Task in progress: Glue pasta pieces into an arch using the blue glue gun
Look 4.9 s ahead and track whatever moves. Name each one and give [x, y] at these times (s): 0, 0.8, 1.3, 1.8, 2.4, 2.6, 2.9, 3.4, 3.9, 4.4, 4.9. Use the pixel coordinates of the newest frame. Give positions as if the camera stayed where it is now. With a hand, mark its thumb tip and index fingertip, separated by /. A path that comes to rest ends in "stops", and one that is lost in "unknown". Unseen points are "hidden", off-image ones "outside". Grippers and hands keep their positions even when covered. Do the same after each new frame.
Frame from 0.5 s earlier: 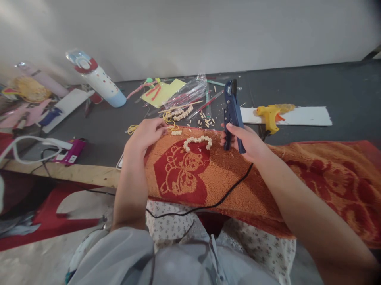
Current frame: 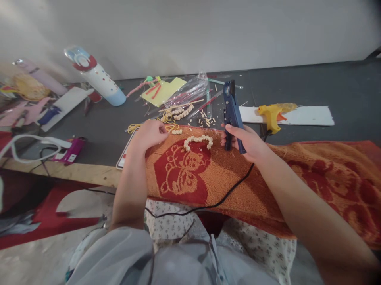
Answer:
blue corded heating tool: [233, 116] [232, 116] [231, 116] [231, 116] [230, 115] [230, 115] [230, 115] [210, 127] [206, 129] stops
small pasta piece: hidden hidden hidden hidden hidden hidden hidden [176, 113] [181, 116] [184, 115] [186, 115]
left hand: [165, 135]/[165, 136] [169, 137]/[167, 139] [169, 137]/[168, 139] [172, 137]/[170, 138] [172, 134]/[170, 136] [171, 135]/[170, 136] [169, 129]/[168, 130] [173, 117]/[173, 117] [185, 120]/[179, 120] [188, 120]/[182, 120] [188, 120]/[180, 117]
right hand: [222, 125]/[225, 130] [220, 126]/[225, 131] [220, 126]/[225, 131] [220, 127]/[224, 130] [220, 126]/[223, 129] [220, 127]/[223, 129] [220, 127]/[223, 129] [212, 145]/[217, 130] [214, 148]/[215, 130] [215, 147]/[217, 127] [217, 148]/[217, 129]

